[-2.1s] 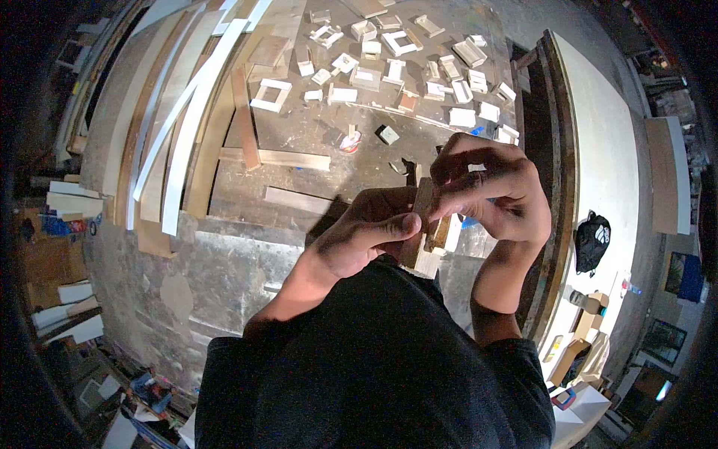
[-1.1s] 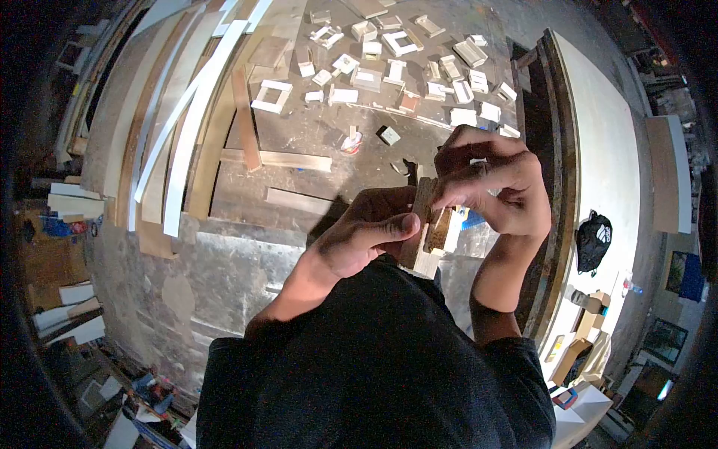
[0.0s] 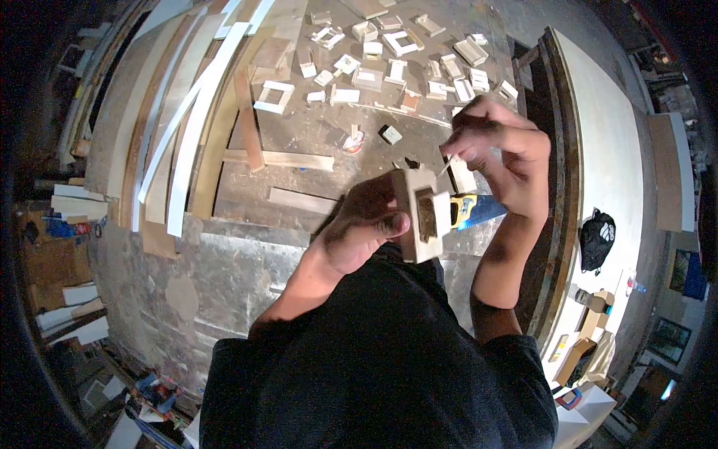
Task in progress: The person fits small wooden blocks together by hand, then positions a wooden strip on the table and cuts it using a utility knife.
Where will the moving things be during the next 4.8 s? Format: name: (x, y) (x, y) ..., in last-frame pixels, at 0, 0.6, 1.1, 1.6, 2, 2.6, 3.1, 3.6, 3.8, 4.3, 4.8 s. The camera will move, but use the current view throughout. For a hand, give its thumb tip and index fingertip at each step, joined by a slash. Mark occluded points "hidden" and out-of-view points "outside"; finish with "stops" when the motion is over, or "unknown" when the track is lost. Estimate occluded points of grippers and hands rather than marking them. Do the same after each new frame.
wooden base with white-topped block: (422, 213) (377, 173) (372, 183) (373, 186) (385, 184) (365, 156) (297, 122) (246, 106) (236, 107) (220, 105) (225, 109)
thin wood sliver: (445, 166) (413, 188) (408, 203) (421, 198) (419, 207) (415, 170) (344, 132) (302, 103) (325, 117) (378, 193) (381, 196)
left hand: (406, 225)/(435, 192) (404, 205)/(365, 149) (405, 217)/(354, 159) (405, 219)/(351, 162) (409, 216)/(353, 162) (392, 181)/(346, 136) (306, 140)/(286, 107) (221, 121)/(233, 107) (219, 118)/(228, 105) (218, 116)/(218, 98) (216, 117)/(219, 102)
right hand: (454, 157)/(450, 146) (436, 203)/(438, 180) (435, 213)/(432, 198) (442, 216)/(443, 198) (440, 216)/(437, 199) (433, 170)/(433, 155) (362, 127)/(362, 107) (305, 97)/(300, 84) (329, 108)/(327, 102) (376, 192)/(383, 194) (380, 198)/(390, 184)

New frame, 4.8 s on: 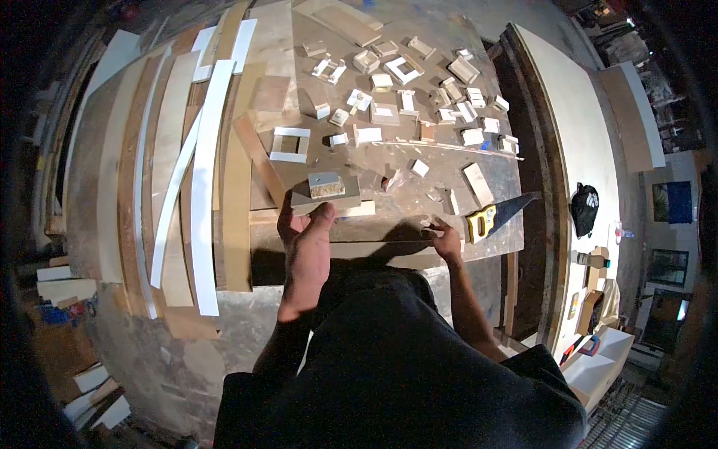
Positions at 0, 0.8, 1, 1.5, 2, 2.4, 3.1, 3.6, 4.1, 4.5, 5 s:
wooden base with white-topped block: (326, 192) (349, 196) (368, 195) (451, 188) (485, 188) (486, 191) (431, 220) (411, 216) stops
thin wood sliver: (427, 229) (431, 199) stops
small narrow wooden block: (451, 202) (451, 202) (455, 200) (489, 179) (459, 191) (457, 192) (454, 194) (454, 194) (462, 190) (462, 187) (457, 194)
reddish-brown wooden strip: (259, 163) (259, 163) (259, 163) (259, 163) (259, 163) (259, 163) (259, 163) (259, 163) (266, 168) (262, 164) (278, 162)
left hand: (328, 206)/(313, 182) (366, 208)/(345, 186) (391, 208)/(370, 189) (478, 193)/(464, 169) (510, 194)/(494, 168) (525, 197)/(507, 176) (421, 251)/(407, 239) (368, 247)/(358, 233) (298, 218)/(278, 211) (280, 217)/(264, 209) (411, 227)/(407, 203)
right hand: (430, 232)/(435, 217) (444, 206)/(448, 201) (456, 207)/(465, 200) (506, 184)/(497, 184) (465, 198)/(464, 190) (525, 191)/(507, 179) (451, 229)/(447, 213) (436, 219)/(437, 205) (461, 200)/(465, 186) (462, 197)/(464, 182) (453, 209)/(459, 195)

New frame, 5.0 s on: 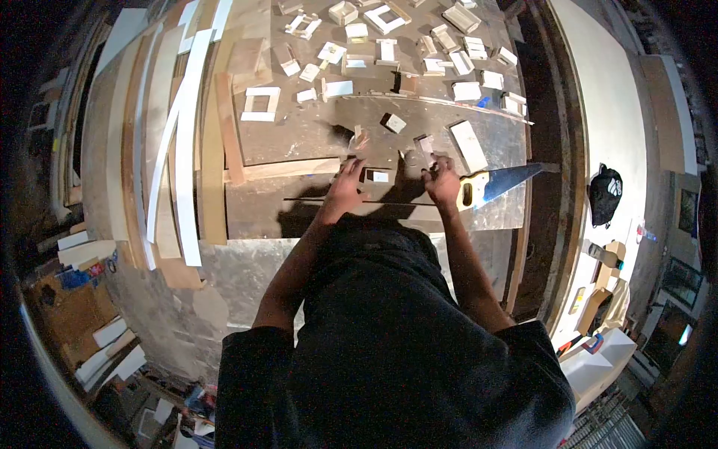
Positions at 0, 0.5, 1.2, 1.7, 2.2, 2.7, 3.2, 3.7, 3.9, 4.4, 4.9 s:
wooden base with white-topped block: (379, 176) (390, 176) (396, 159) (394, 161) (379, 159) (390, 149) (409, 160) (404, 160) (424, 179) (442, 194) (435, 190)
small narrow wooden block: (430, 155) (433, 146) (433, 146) (433, 146) (432, 150) (449, 149) (458, 151) (473, 164) (482, 164) (490, 151) (479, 147)
left hand: (369, 188)/(364, 163) (385, 192)/(379, 180) (384, 163)/(387, 153) (371, 157)/(385, 149) (368, 160)/(373, 135) (378, 158)/(376, 131) (411, 170)/(398, 134) (402, 173)/(397, 141) (413, 179)/(413, 151) (439, 193)/(440, 167) (428, 188)/(433, 170)
right hand: (426, 172)/(434, 156) (404, 192)/(400, 171) (416, 170)/(413, 164) (423, 171)/(418, 163) (424, 155)/(432, 144) (447, 160)/(449, 132) (448, 162)/(460, 125) (481, 157)/(460, 148) (489, 155)/(467, 149) (476, 158)/(465, 141) (477, 147)/(468, 142)

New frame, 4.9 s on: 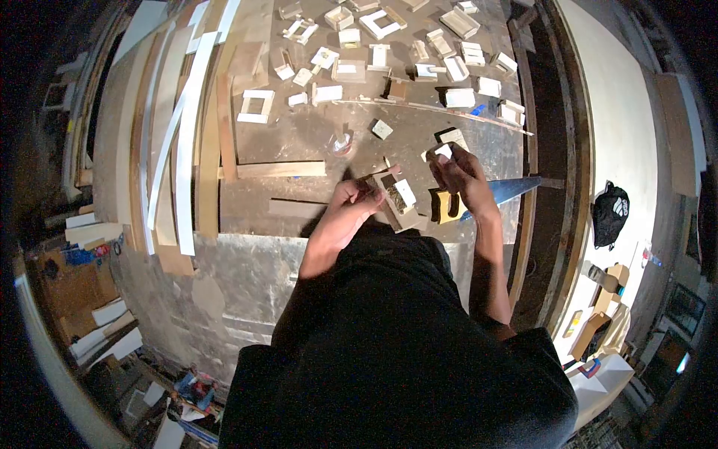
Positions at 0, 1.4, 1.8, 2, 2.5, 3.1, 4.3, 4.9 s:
wooden base with white-topped block: (397, 198) (386, 221) (399, 206) (403, 200) (403, 182) (408, 191) (421, 232) (432, 246)
small narrow wooden block: (441, 154) (440, 179) (444, 168) (442, 166) (424, 161) (420, 170) stops
small thin wooden plate: hidden hidden hidden hidden hidden (436, 148) (455, 212) (458, 230)
left hand: (379, 195)/(390, 177) (368, 213)/(380, 203) (382, 199)/(391, 182) (388, 189)/(398, 173) (385, 170)/(399, 159) (385, 175)/(402, 162) (390, 204)/(424, 201) (411, 217)/(423, 228)
right hand: (443, 154)/(439, 149) (421, 184)/(426, 159) (424, 172)/(430, 159) (422, 173)/(426, 156) (421, 157)/(425, 148) (444, 148)/(442, 143) (460, 205)/(455, 201) (462, 229)/(461, 221)

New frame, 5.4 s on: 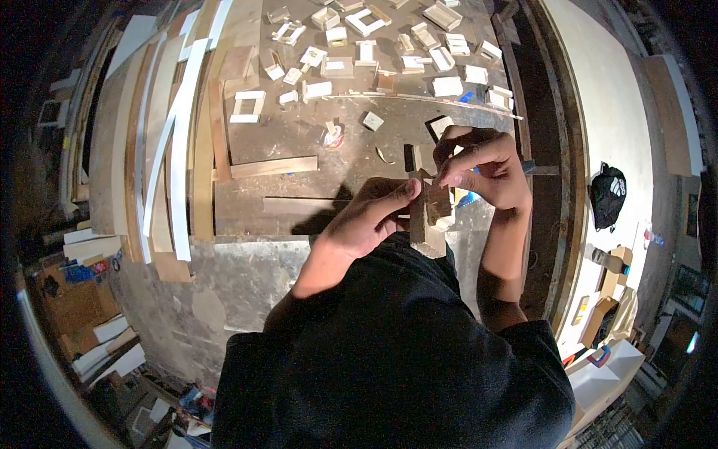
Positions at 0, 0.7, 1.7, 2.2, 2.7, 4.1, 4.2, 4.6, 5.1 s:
wooden base with white-topped block: (431, 213) (431, 206) (400, 170) (403, 173) (424, 192) stops
small thin wooden plate: (441, 195) (442, 194) (431, 169) (435, 157) (442, 153) (421, 166) (419, 166) (416, 159) (422, 162)
left hand: (409, 177)/(425, 196) (406, 176)/(423, 187) (410, 172)/(395, 140) (416, 184)/(396, 146) (418, 195)/(417, 159) (418, 194)/(407, 155) (417, 193)/(407, 154) (417, 191)/(406, 153) (415, 189)/(412, 158)
right hand: (445, 184)/(444, 178) (447, 192)/(445, 183) (439, 194)/(447, 164) (451, 167)/(461, 149) (437, 146)/(434, 138) (446, 157)/(436, 151) (444, 159)/(435, 153) (440, 161)/(436, 143) (440, 164)/(436, 144)

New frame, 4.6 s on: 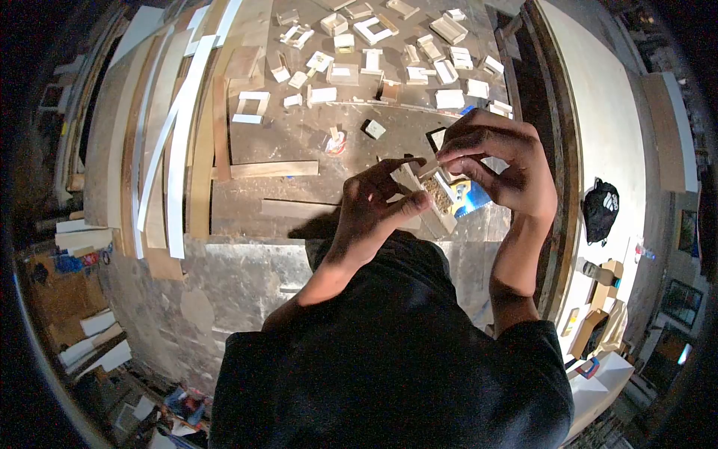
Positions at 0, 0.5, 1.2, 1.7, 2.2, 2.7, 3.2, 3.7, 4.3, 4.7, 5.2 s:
wooden base with white-topped block: (427, 198) (428, 197) (424, 198) (425, 192) (427, 189) (424, 192) (369, 199) (365, 193) stops
small thin wooden plate: (430, 168) (434, 171) (438, 163) (436, 165) (435, 163) (434, 144) (421, 139) (416, 165) (366, 157) (323, 159) (286, 145)
left hand: (428, 199)/(417, 162) (426, 196)/(422, 167) (413, 185)/(424, 171) (426, 193)/(419, 160) (430, 197)/(413, 155) (421, 210)/(414, 166) (372, 207)/(364, 189) (365, 204)/(353, 180) (102, 218)/(109, 183) (52, 226)/(56, 213) (57, 229)/(54, 187)
right hand: (452, 171)/(450, 154) (451, 174)/(449, 155) (445, 166)/(438, 149) (448, 161)/(442, 149) (445, 159)/(445, 152) (442, 137)/(438, 127) (432, 131)/(430, 127) (425, 160)/(421, 157) (376, 153)/(372, 149) (332, 159)/(330, 154) (294, 142)/(292, 139)

